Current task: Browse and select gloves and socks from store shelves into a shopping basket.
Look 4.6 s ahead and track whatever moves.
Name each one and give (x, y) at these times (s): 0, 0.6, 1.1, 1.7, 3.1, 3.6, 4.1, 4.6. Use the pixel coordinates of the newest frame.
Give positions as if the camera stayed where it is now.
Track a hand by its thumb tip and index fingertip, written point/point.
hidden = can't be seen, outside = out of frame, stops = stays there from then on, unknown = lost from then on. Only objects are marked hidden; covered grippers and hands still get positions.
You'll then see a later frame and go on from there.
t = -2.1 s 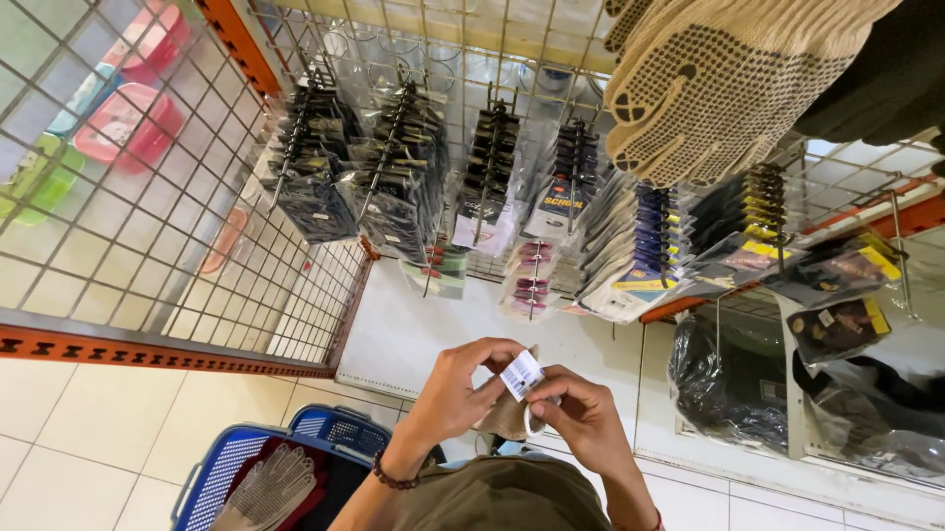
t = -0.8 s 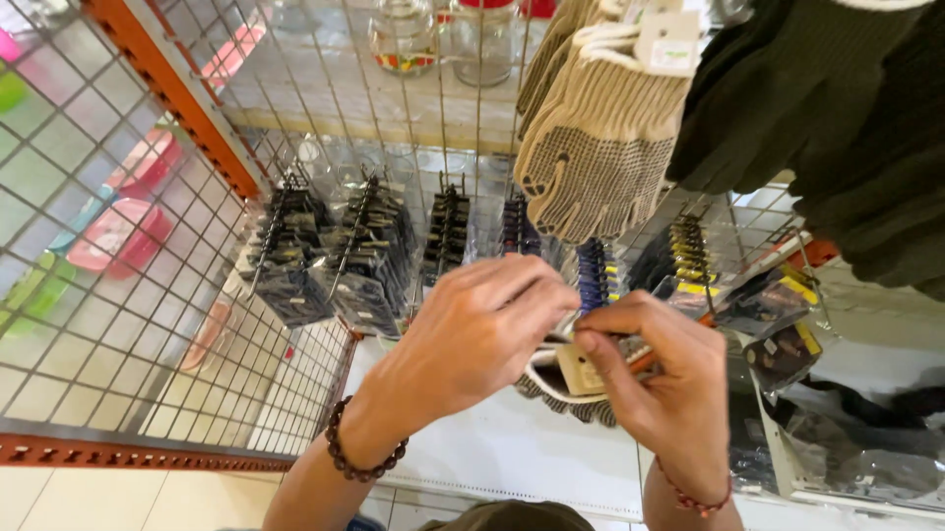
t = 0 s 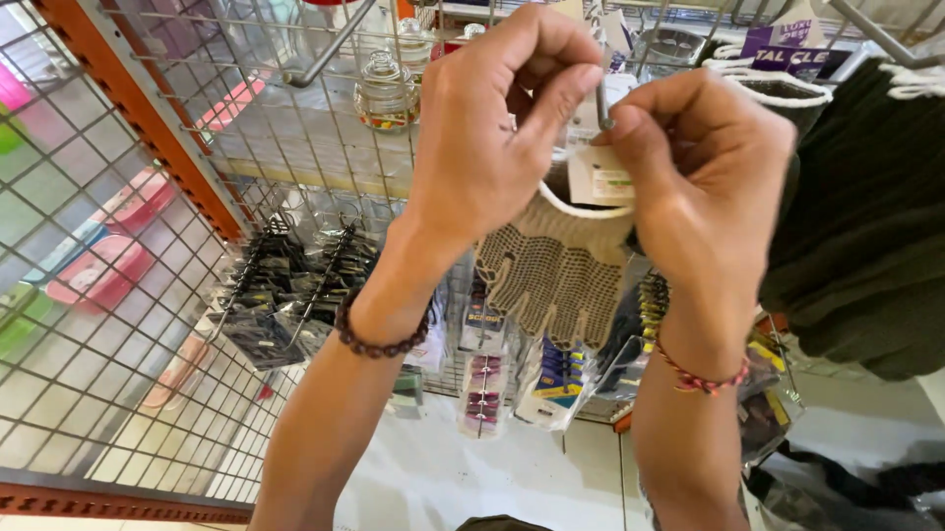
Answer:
beige dotted work gloves: (558, 258) (547, 235) (586, 248) stops
beige dotted work gloves: outside outside outside outside outside outside outside (347, 517)
left hand: (591, 68)/(575, 69) (559, 60)/(558, 49) (375, 354)/(375, 343) outside outside outside outside outside
right hand: (620, 107)/(623, 129) (609, 112)/(619, 92) (627, 380)/(651, 357) outside outside outside outside outside

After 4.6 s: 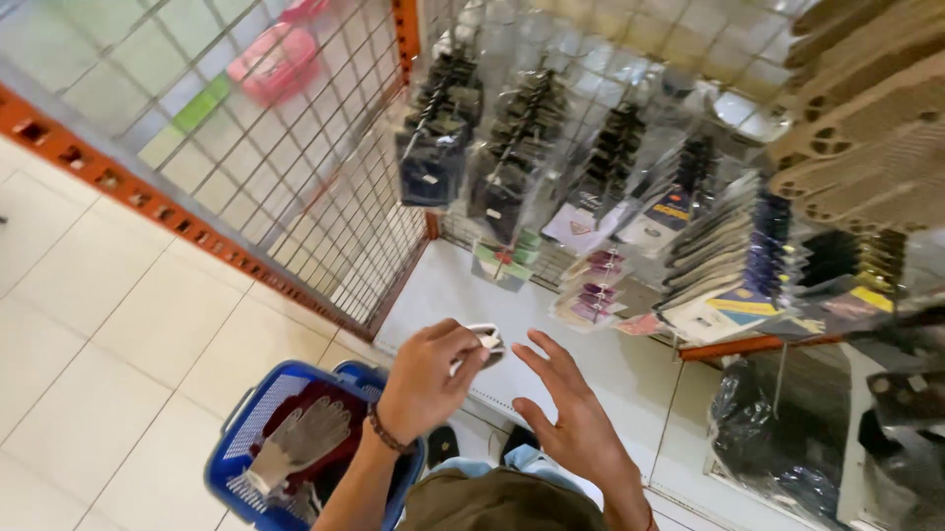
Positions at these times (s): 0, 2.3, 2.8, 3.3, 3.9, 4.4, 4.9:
beige dotted work gloves: (483, 347) (842, 118) (914, 147) stops
beige dotted work gloves: (300, 440) (300, 440) (300, 440) (300, 440) (300, 440) (289, 427) (289, 422)
left hand: (481, 349)/(478, 343) outside (791, 114)/(806, 91) (401, 349)/(402, 343) (353, 463)/(354, 458) (264, 460)/(249, 470) (266, 446)/(246, 445)

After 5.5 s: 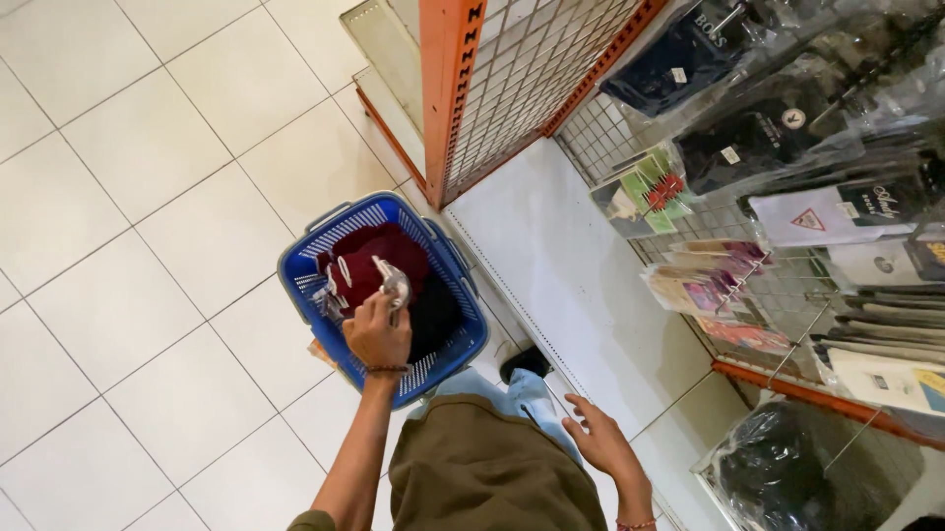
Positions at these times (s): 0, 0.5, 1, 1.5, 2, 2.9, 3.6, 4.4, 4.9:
beige dotted work gloves: (393, 288) (585, 352) (785, 438) outside outside outside outside outside outside
left hand: (398, 303)/(390, 294) (570, 364)/(580, 323) (807, 448)/(855, 414) outside outside unknown
right hand: (565, 420)/(568, 396) (594, 394)/(630, 330) (748, 438)/(773, 410) (918, 481)/outside outside unknown

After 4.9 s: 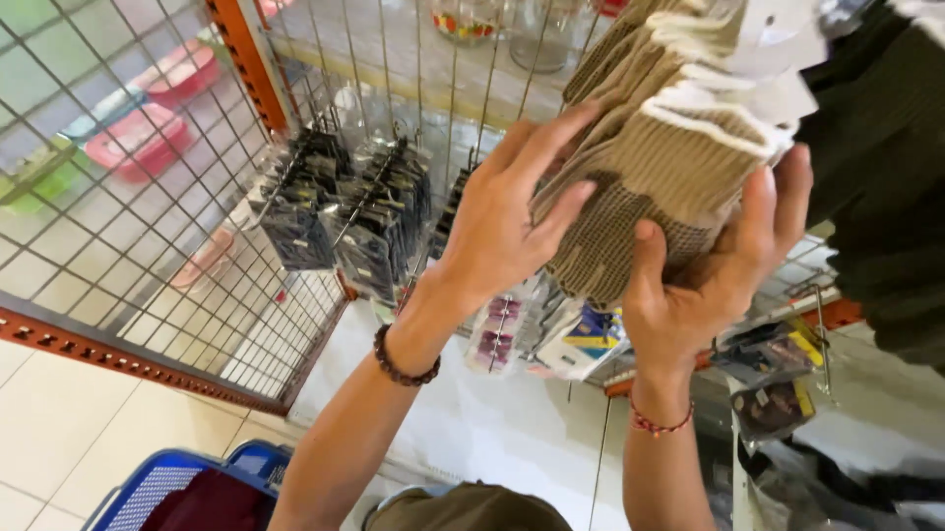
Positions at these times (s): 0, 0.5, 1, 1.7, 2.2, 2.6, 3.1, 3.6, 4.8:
beige dotted work gloves: (657, 199) (691, 229) stops
maroon gloves with white cuffs: (207, 504) (207, 504) (207, 504) (206, 512) (192, 512) (187, 520) (184, 526) outside outside
left hand: (590, 188)/(592, 109) (332, 410)/(333, 386) outside outside outside outside outside outside (149, 525)/(146, 530)
right hand: (643, 210)/(744, 177) (522, 376)/(540, 351) (427, 519)/(425, 495) outside outside outside outside (465, 512)/(467, 503) (288, 504)/(278, 467)

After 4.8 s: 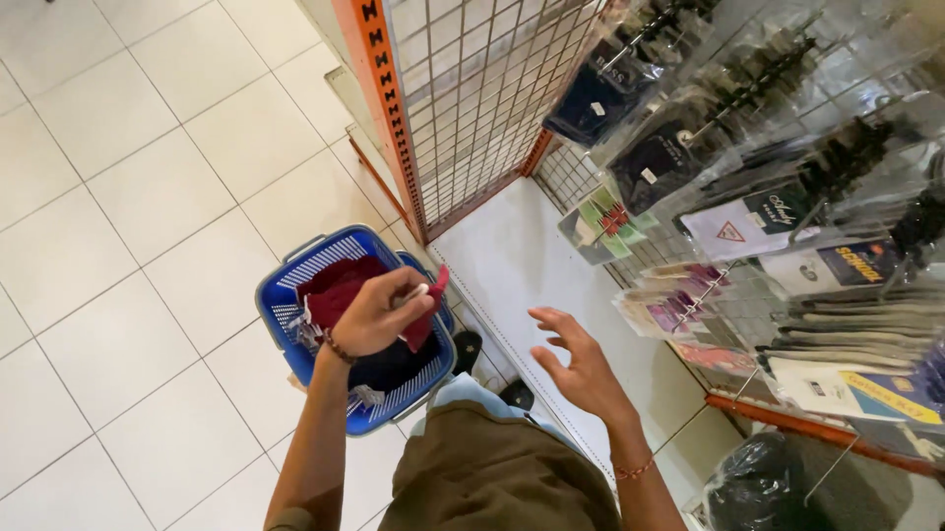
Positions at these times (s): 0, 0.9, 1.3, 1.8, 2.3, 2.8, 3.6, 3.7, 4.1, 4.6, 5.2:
maroon gloves with white cuffs: (422, 310) (646, 381) (680, 376) (706, 373) (723, 376) (696, 351) (687, 335) (717, 327) (681, 358) (681, 348) (670, 343)
left hand: (427, 296)/(420, 298) (663, 361)/(715, 329) (756, 341)/(784, 331) (784, 335)/(857, 335) (832, 404)/(875, 360) (899, 365)/(923, 357) (920, 366)/(922, 355) (940, 388)/outside (901, 371)/(929, 340) (898, 359)/(908, 351) outside
right hand: (536, 348)/(535, 311) (728, 378)/(695, 345) (782, 396)/(744, 349) (809, 391)/(776, 340) (863, 413)/(831, 378) (843, 392)/(875, 358) (864, 365)/(926, 354) (863, 370)/(929, 350) (863, 369)/(888, 354) (882, 378)/(916, 351) (944, 371)/outside

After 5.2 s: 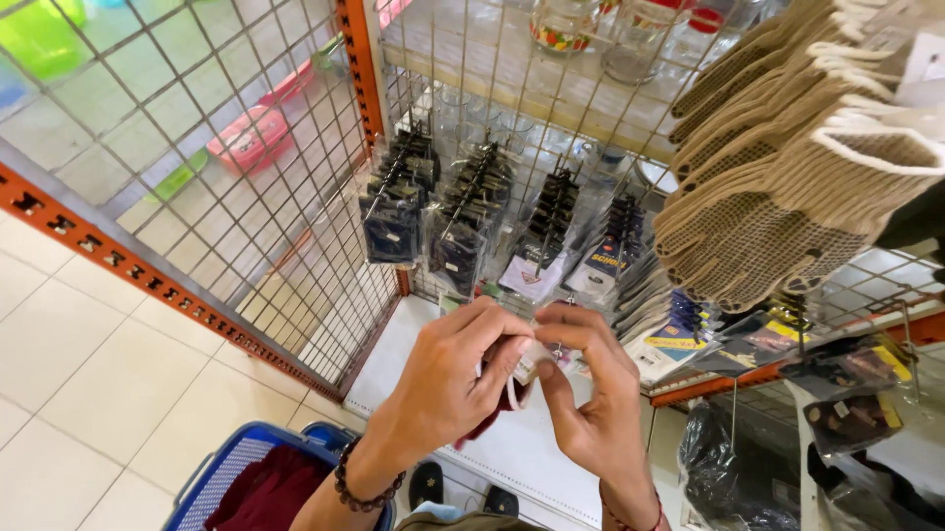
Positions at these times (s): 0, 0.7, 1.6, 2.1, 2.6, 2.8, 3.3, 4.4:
maroon gloves with white cuffs: (499, 401) (523, 353) (573, 188) (627, 124) (638, 63) (620, 77) (620, 77) hidden
left hand: (527, 341)/(523, 335) (557, 287)/(557, 282) (686, 5)/(679, 9) outside outside outside (417, 400)/(420, 393) (265, 509)/(240, 517)
right hand: (544, 363)/(542, 331) (589, 288)/(569, 291) (703, 65)/(705, 65) outside outside outside (481, 346)/(479, 333) outside

